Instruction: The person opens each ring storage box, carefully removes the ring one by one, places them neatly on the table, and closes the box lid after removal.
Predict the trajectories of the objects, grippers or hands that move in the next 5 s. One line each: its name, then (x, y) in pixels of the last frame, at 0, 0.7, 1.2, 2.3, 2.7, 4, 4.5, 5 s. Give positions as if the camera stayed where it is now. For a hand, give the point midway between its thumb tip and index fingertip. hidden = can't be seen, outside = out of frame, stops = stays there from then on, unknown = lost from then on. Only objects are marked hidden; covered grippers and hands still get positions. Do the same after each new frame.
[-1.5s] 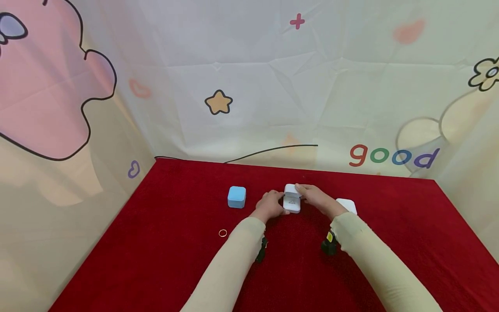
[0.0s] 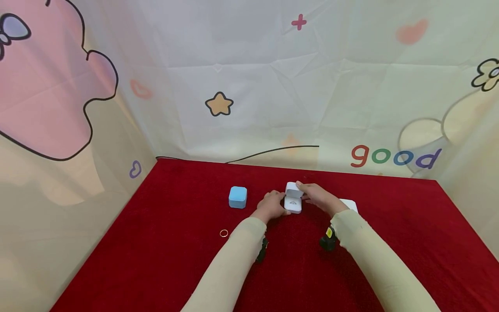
right hand: (296, 184) (297, 183) (299, 183) (306, 193) (301, 197) (296, 201) stops

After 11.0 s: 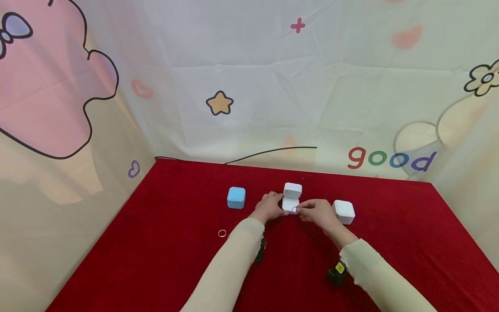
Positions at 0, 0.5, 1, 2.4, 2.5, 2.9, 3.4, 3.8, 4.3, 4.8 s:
thin silver ring: (296, 210) (295, 216) (295, 220) (293, 229) (293, 230) (291, 233) (290, 236) (290, 239) stops
right hand: (296, 207) (297, 212) (296, 215) (295, 225) (294, 225) (293, 228) (292, 230) (292, 233) stops

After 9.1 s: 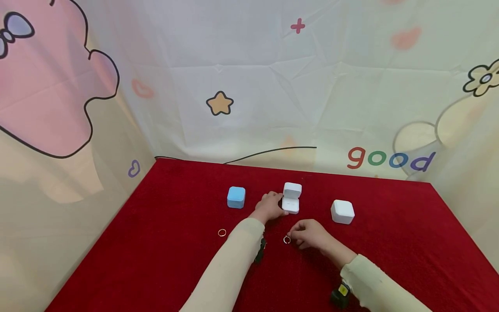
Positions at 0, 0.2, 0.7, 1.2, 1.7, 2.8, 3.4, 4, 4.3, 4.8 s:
right hand: (289, 231) (290, 229) (293, 215) (297, 205) (299, 197) (299, 189) (299, 186) (297, 185) stops

